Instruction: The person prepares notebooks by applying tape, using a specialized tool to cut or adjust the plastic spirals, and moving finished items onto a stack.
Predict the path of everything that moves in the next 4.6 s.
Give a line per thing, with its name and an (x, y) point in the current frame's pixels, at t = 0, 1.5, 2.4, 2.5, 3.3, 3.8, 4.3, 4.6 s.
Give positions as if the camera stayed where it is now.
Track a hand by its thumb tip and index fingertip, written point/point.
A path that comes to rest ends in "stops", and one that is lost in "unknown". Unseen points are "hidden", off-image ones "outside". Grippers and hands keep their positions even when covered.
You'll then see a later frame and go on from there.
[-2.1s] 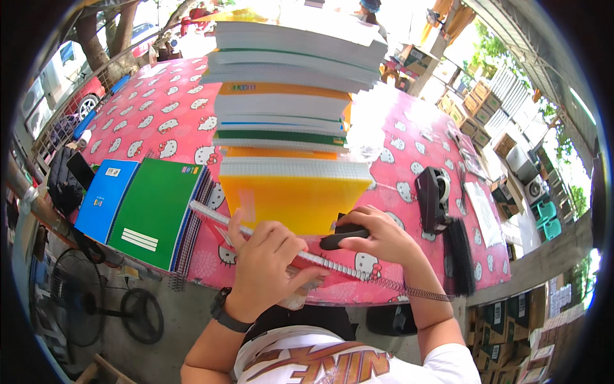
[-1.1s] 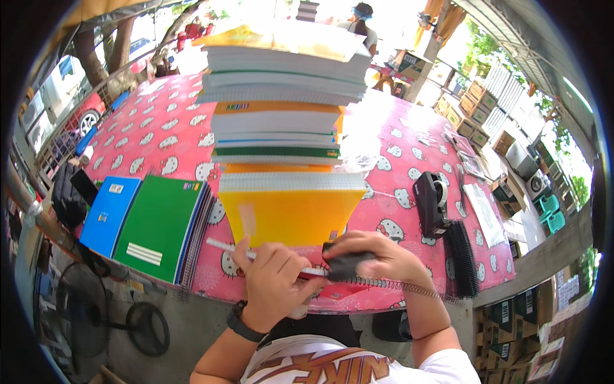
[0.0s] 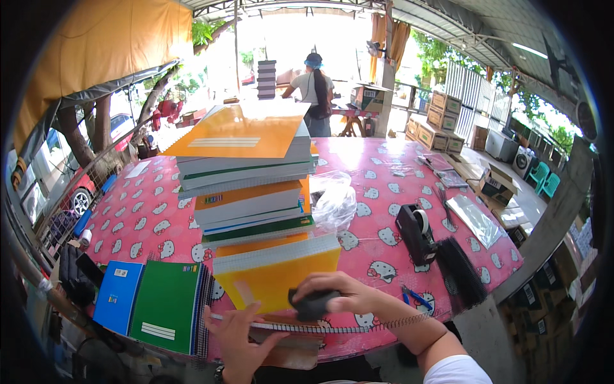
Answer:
red notebook: (293, 336) (284, 331) (307, 324) (304, 323) (302, 303) (305, 309) (309, 304) (306, 308)
black rubber pad: (315, 303) (269, 303) (360, 257) stops
blue-handled cutting pliers: (414, 298) (414, 298) (414, 298) (414, 298) (400, 297) (283, 351) (278, 352) (301, 348)
black spiral coil: (336, 329) (287, 328) (315, 315) (309, 316) (303, 292) (308, 294) (301, 290) (306, 295)
wooden slotted stand: (288, 349) (288, 349) (288, 349) (288, 349) (310, 335) (312, 329) stops
left hand: (286, 334)/(256, 304) (232, 315)/(216, 296) (275, 340)/(256, 318) (276, 341)/(257, 320) (246, 328)/(239, 321) (262, 327)/(253, 315) (261, 327)/(252, 315) (262, 322)/(251, 312)
right hand: (311, 313)/(298, 297) (271, 297)/(254, 298) (397, 265)/(398, 260) (394, 270)/(395, 264) (401, 309)/(404, 290) (301, 368)/(289, 335) (290, 369)/(281, 337) (313, 360)/(308, 329)

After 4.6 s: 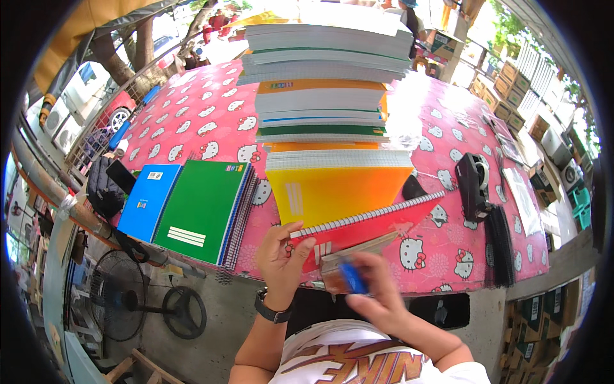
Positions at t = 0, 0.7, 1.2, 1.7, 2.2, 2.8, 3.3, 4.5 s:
red notebook: (363, 230) (124, 195) (198, 219) (198, 209) (204, 204) stops
yellow notebook: (336, 192) (336, 192) (336, 192) (336, 192) (336, 192) (354, 199) (359, 205) (361, 201)
blue-handled cutting pliers: (351, 276) (442, 244) (441, 245) (442, 246) (444, 243) (445, 247) stops
black spiral coil: (366, 215) (113, 153) (233, 225) (232, 219) (236, 216) (246, 210) stops
left hand: (309, 238)/(300, 224) (48, 212)/(50, 205) (245, 164)/(237, 167) (251, 182)/(242, 158) (300, 168)/(304, 152) (343, 188)/(355, 179) (339, 199)/(353, 192) (342, 200)/(352, 191)
right hand: (356, 293)/(359, 255) (436, 247)/(448, 238) (439, 248)/(447, 240) (436, 252)/(448, 240) (440, 246)/(452, 234) (415, 246)/(423, 232) (401, 168)/(400, 174) (398, 189)/(402, 182)

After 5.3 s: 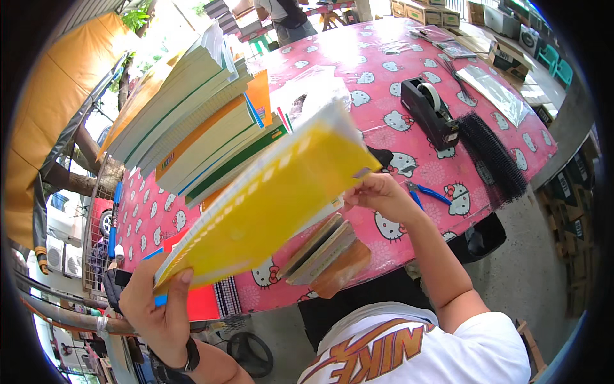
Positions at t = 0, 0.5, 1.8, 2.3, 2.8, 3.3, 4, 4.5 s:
yellow notebook: (273, 197) (273, 202) (267, 260) (283, 259) (265, 257) (263, 259) (276, 272) (272, 267)
black spiral coil: hidden hidden hidden (481, 149) (477, 156) (376, 211) (396, 214) (394, 211)
left hand: (184, 268)/(175, 257) (217, 239)/(207, 220) (193, 274)/(198, 259) (195, 267)/(202, 259) (346, 235)/(316, 209) (336, 244)/(326, 229) (334, 275)/(338, 276) (331, 269)/(332, 273)
right hand: (352, 203)/(343, 191) (355, 208)/(347, 195) (449, 152)/(449, 146) (473, 146)/(474, 143) (468, 127)/(459, 105) (375, 218)/(358, 207) (380, 245)/(356, 252) (382, 239)/(356, 245)

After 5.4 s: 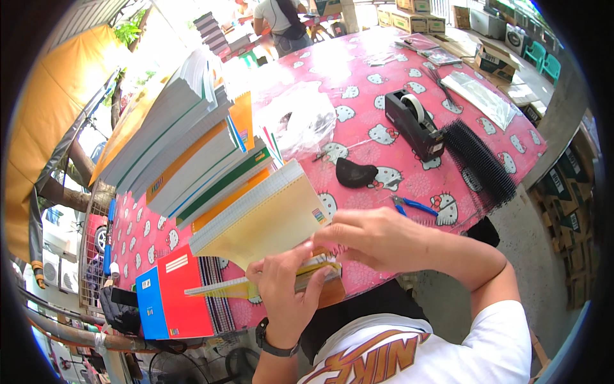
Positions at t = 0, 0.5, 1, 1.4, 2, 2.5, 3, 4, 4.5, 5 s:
yellow notebook: (257, 282) (250, 288) (248, 284) (247, 289) (246, 286) (244, 285) (258, 287) (257, 285) (258, 284) (253, 287)
black rubber pad: (354, 173) (357, 172) (435, 262) (384, 235) (377, 213) (363, 218) (367, 236) (336, 237) (318, 251) (289, 266)
black spiral coil: (360, 240) (358, 241) (351, 231) (373, 253) (382, 232) (378, 232) (382, 254) (345, 258) (328, 265) (319, 280)
left hand: (317, 264)/(310, 257) (334, 263)/(321, 256) (331, 251)/(320, 243) (336, 269)/(327, 263) (331, 264)/(323, 260) (329, 261)/(320, 258) (317, 279)/(297, 276) (301, 275)/(276, 277) (289, 277)/(264, 276) (284, 284)/(249, 271)
right hand: (340, 254)/(316, 236) (364, 172)/(371, 161) (426, 272)/(418, 264) (377, 244)/(372, 236) (389, 247)/(366, 219) (369, 234)/(354, 208) (406, 221)/(343, 241) (328, 249)/(306, 239) (310, 257)/(295, 246) (288, 267)/(279, 259)

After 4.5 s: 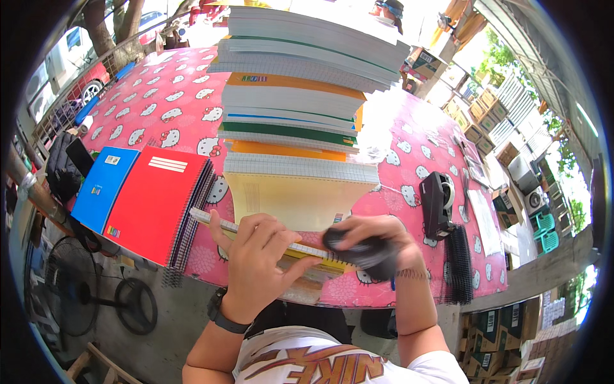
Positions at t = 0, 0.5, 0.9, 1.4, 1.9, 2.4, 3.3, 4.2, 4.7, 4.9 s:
yellow notebook: (278, 246) (272, 246) (272, 248) (282, 248) (290, 249) (290, 252) (296, 252) (334, 242) (334, 239) (340, 238)
black rubber pad: (361, 250) (336, 248) (337, 235) (334, 232) (327, 240) (297, 229) (271, 216) (406, 243) stops
black spiral coil: (374, 266) (376, 275) (366, 273) (354, 266) (341, 267) (327, 263) (303, 259) (339, 235) (349, 229) (352, 232)
wooden slotted stand: (307, 282) (307, 282) (307, 282) (307, 282) (307, 282) (307, 282) (307, 282) (321, 272) (310, 290) (310, 290)
left hand: (313, 257)/(294, 242) (306, 261)/(284, 229) (301, 262)/(279, 223) (239, 233)/(224, 217) (256, 234)/(240, 222) (249, 237)/(238, 221) (238, 232)/(227, 209) (268, 260)/(255, 244) (259, 255)/(253, 246) (259, 255)/(253, 248)
right hand: (377, 251)/(339, 233) (368, 250)/(330, 237) (323, 242)/(309, 224) (343, 236)/(303, 221) (345, 239)/(307, 224) (312, 232)/(285, 220) (297, 199)/(257, 211) (433, 237)/(442, 230) (287, 262)/(266, 245) (282, 261)/(267, 245)

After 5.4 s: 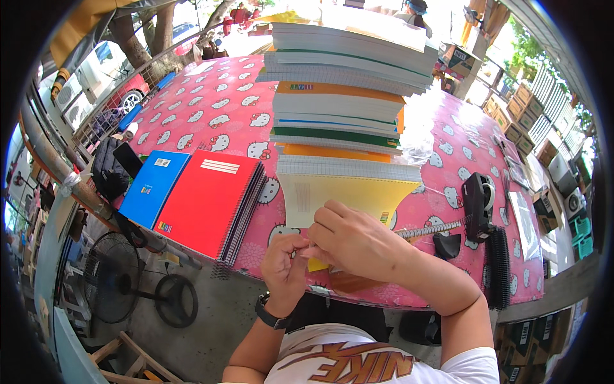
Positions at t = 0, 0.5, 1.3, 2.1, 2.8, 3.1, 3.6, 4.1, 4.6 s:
yellow notebook: (384, 240) (389, 234) (383, 238) (345, 237) (201, 200) stops
black spiral coil: (401, 234) (397, 223) (407, 223) (341, 221) (167, 187) (173, 188) stops
white notebook: hidden hidden hidden hidden (341, 199) (341, 199) (329, 205) (346, 216) (345, 217)
left hand: (310, 248)/(303, 241) (310, 245)/(298, 241) (315, 254)/(308, 245) (285, 252)/(278, 237) (161, 219)/(156, 220) (209, 225)/(181, 204) (283, 217)/(273, 195) (300, 224)/(307, 217) (294, 223)/(294, 211)
right hand: (313, 253)/(317, 239) (324, 246)/(322, 235) (319, 261)/(319, 243) (349, 251)/(359, 214) (409, 233)/(409, 227) (377, 190)/(370, 179) (369, 199)/(360, 190) (408, 223)/(409, 213) (404, 230)/(409, 207)

